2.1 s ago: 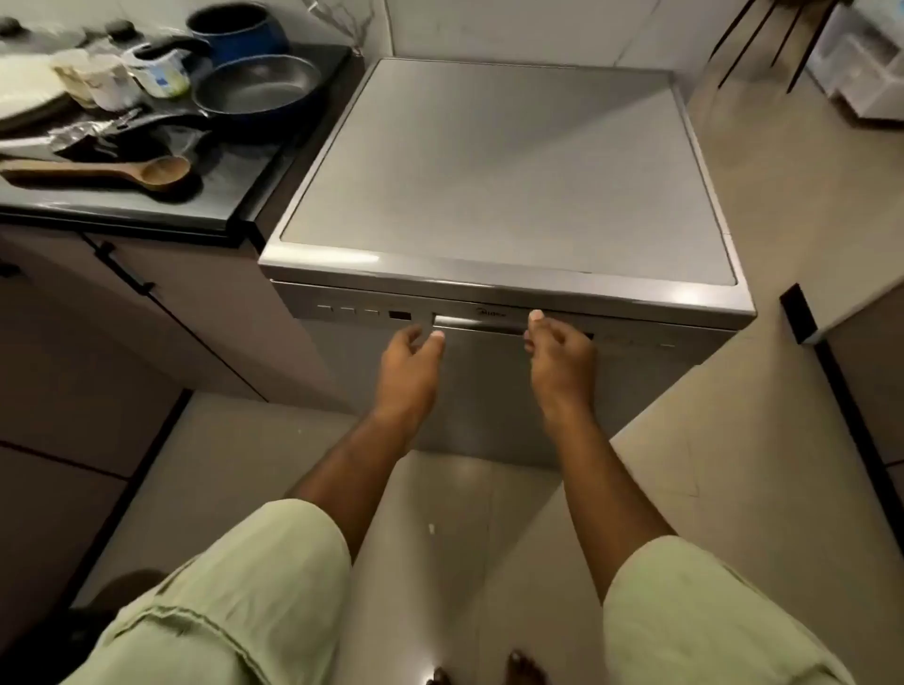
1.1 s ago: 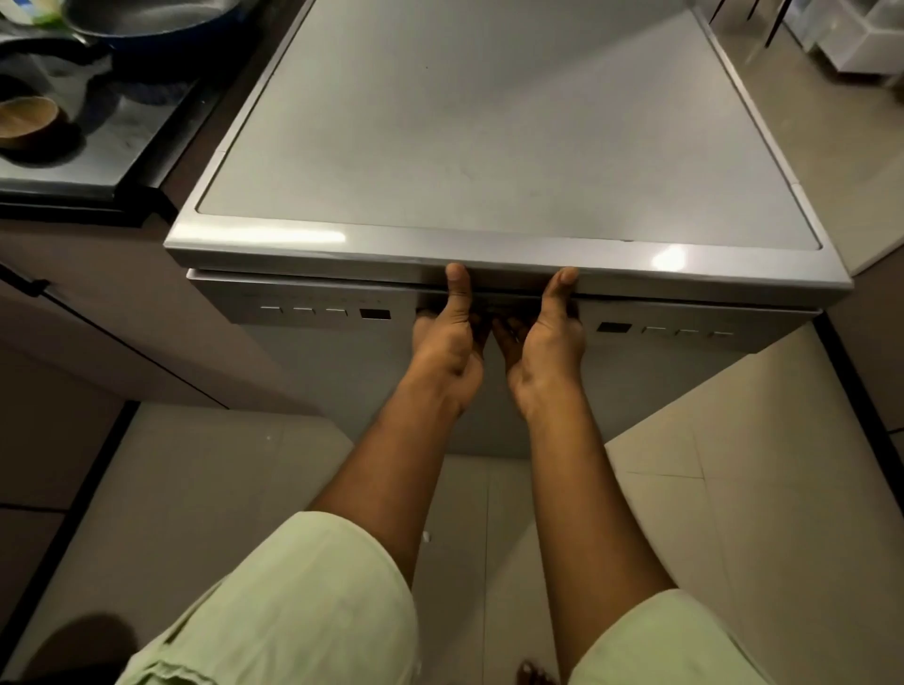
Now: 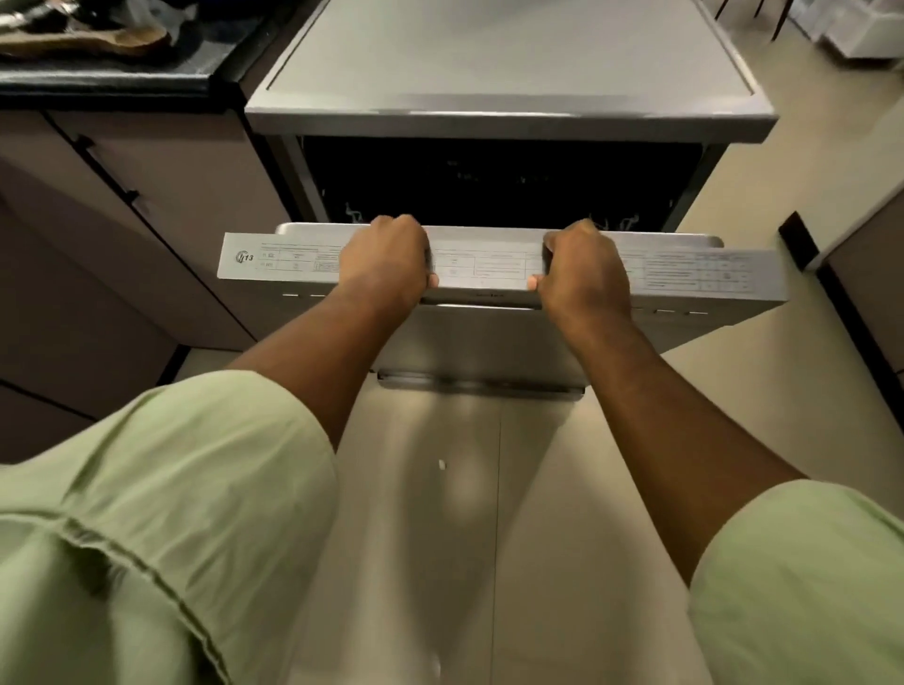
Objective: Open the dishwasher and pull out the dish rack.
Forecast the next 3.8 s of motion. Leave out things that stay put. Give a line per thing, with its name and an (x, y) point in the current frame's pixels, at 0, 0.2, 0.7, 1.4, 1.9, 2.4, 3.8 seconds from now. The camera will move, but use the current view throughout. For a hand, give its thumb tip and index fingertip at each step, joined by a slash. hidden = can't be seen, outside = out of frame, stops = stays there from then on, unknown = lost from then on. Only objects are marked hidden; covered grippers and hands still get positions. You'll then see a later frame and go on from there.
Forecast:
silver dishwasher door: (487, 332) (484, 349) (480, 387) (475, 491) (470, 507) (471, 507) (472, 497)
left hand: (432, 274)/(424, 251) (430, 323)/(415, 290) (422, 453)/(396, 406) (418, 621)/(397, 591) (415, 662)/(405, 647) outside/(411, 665) (355, 577)/(357, 502)
right hand: (538, 272)/(550, 254) (534, 321)/(548, 299) (529, 456)/(539, 421) (518, 633)/(526, 614) (514, 678)/(509, 658) outside/(499, 678) (436, 610)/(493, 527)

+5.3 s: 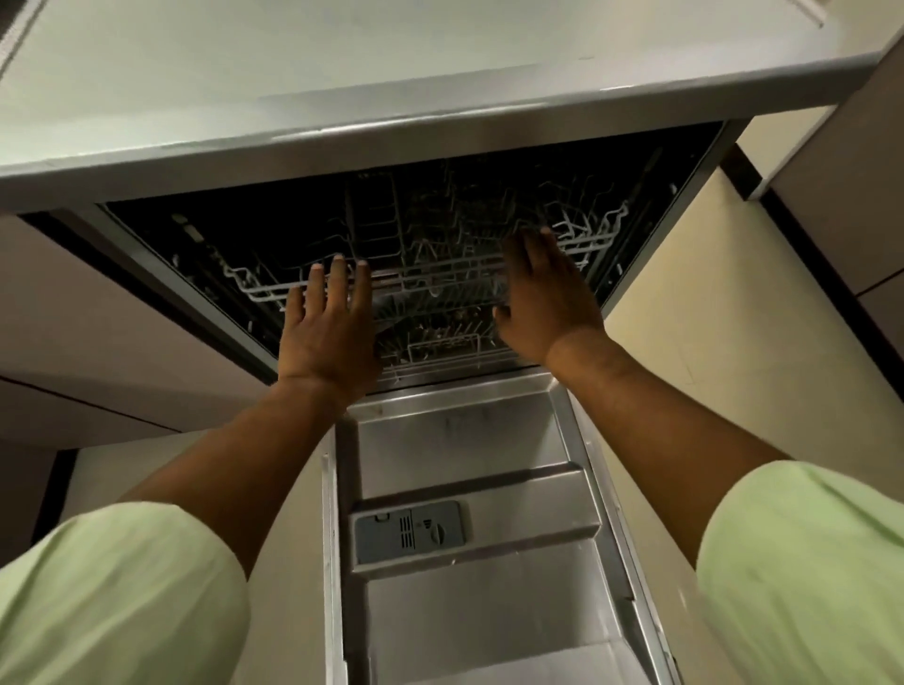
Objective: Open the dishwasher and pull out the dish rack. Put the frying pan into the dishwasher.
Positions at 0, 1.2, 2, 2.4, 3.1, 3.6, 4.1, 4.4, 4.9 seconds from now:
grey wire dish rack: (431, 233) (428, 264) (442, 333) (453, 387) (460, 431) (493, 386) stops
left hand: (376, 334)/(355, 252) (367, 397)/(358, 335) (379, 603)/(368, 516) outside/(384, 651) outside outside unknown
right hand: (497, 306)/(511, 230) (512, 386)/(505, 324) (581, 563)/(561, 505) outside/(596, 630) outside outside unknown

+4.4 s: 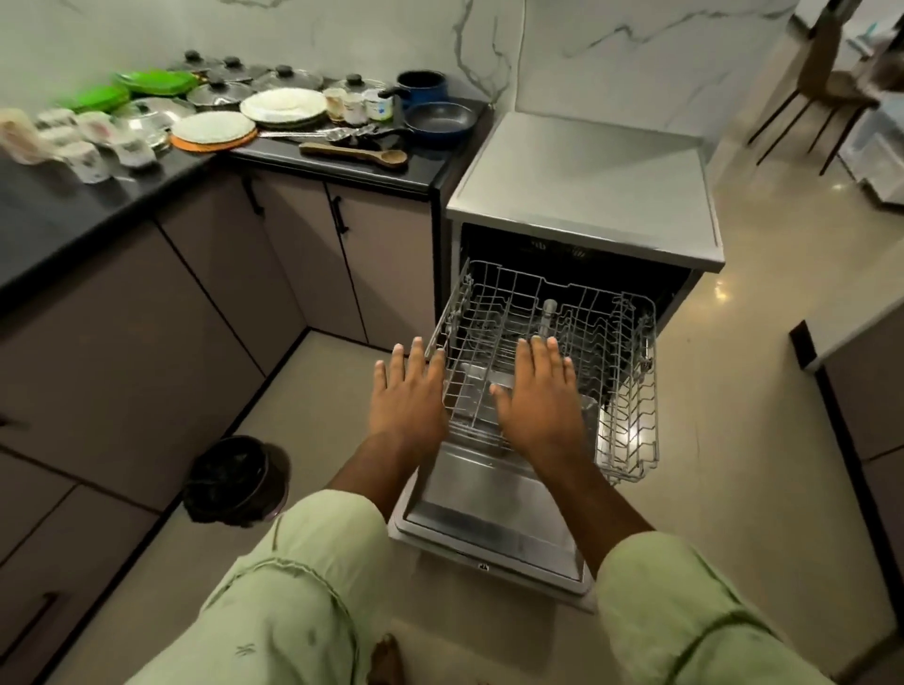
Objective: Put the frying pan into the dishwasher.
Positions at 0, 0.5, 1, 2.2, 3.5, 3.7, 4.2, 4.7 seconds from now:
blue frying pan: (439, 120) (439, 120) (439, 120) (439, 120) (439, 121) (442, 123) (441, 119) (433, 81)
left hand: (437, 396)/(435, 338) (297, 325)/(294, 271) (235, 257)/(230, 207) (280, 145)/(284, 111) (345, 165)/(362, 162) (346, 165)/(364, 161) (344, 165)/(363, 160) (340, 163)/(358, 156)
right hand: (496, 376)/(529, 331) (366, 300)/(400, 254) (278, 235)/(309, 191) (320, 138)/(346, 112) (388, 116)/(399, 134) (387, 120)/(397, 134) (394, 129)/(391, 131) (393, 93)/(404, 110)

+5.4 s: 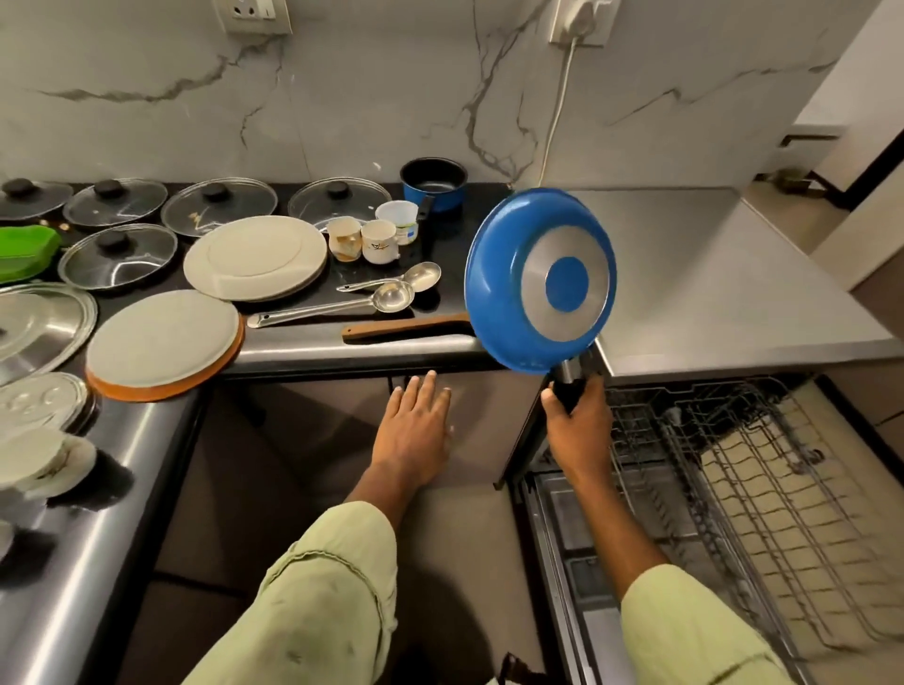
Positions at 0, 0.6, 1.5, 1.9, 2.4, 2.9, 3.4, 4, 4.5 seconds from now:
blue frying pan: (541, 280) (602, 453) (806, 631) (865, 591) (825, 510) (772, 500) (755, 520) (767, 512) (766, 524)
left hand: (452, 420)/(447, 379) (556, 564)/(542, 503) outside outside/(784, 625) (842, 616)/(811, 555) (770, 567)/(754, 530) (769, 585)/(750, 553) (770, 588)/(741, 546) (774, 597)/(742, 548)
right hand: (546, 393)/(566, 383) (653, 542)/(653, 512) outside outside outside/(899, 575) (837, 568)/(835, 549) (820, 593)/(824, 563) (831, 580)/(834, 560) (841, 590)/(840, 567)

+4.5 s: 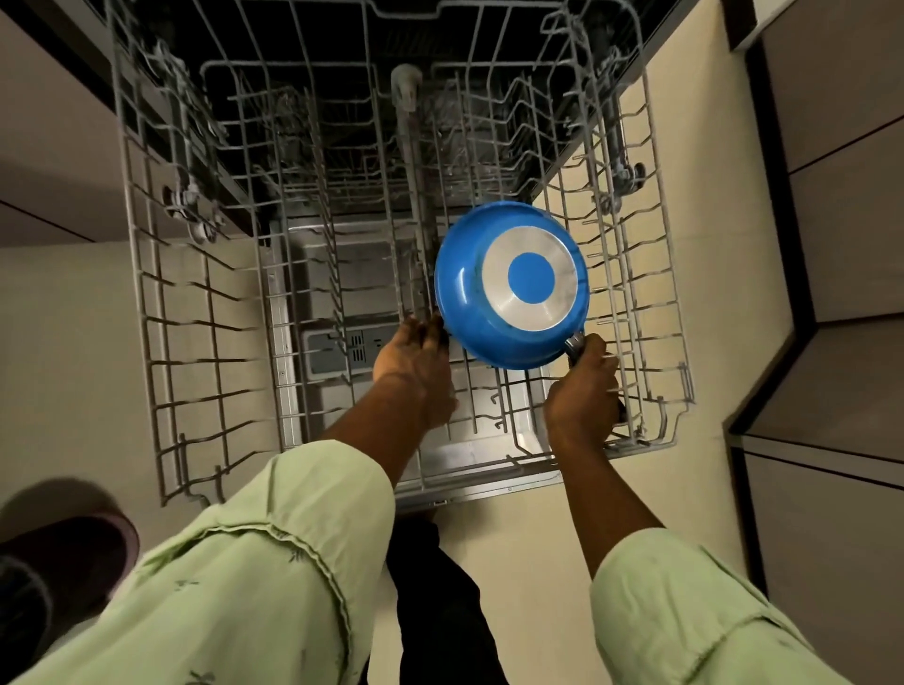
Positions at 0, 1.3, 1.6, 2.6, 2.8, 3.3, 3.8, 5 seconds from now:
blue frying pan: (511, 285) (529, 258) stops
left hand: (459, 390)/(449, 321) (385, 397)/(357, 318) (257, 395)/(187, 259) unknown
right hand: (572, 377)/(586, 346) (432, 375)/(479, 303) (323, 337)/(382, 213) unknown

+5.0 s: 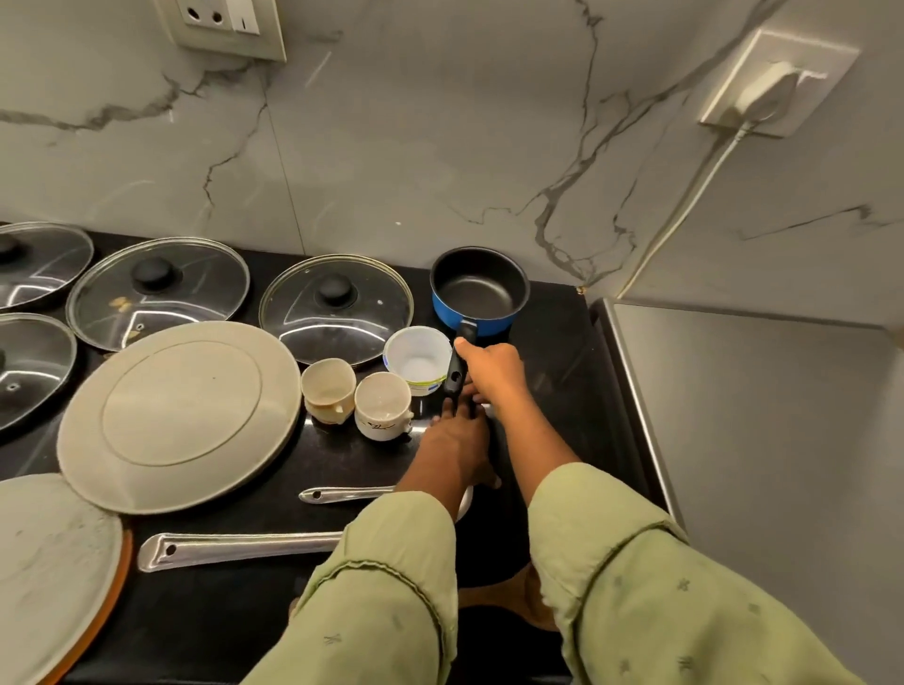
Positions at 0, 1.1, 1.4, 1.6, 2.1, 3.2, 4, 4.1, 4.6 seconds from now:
small blue saucepan: (479, 290) (537, 264) (551, 331) (593, 357) (646, 501) outside outside outside (772, 670)
left hand: (496, 478)/(480, 397) (492, 479)/(476, 397) (518, 475)/(516, 411) (536, 507)/(531, 439) outside/(585, 630) outside outside outside outside
right hand: (458, 337)/(461, 364) (554, 394)/(577, 375) (586, 442)/(613, 416) (616, 482)/(624, 464) outside/(720, 645) outside outside outside outside

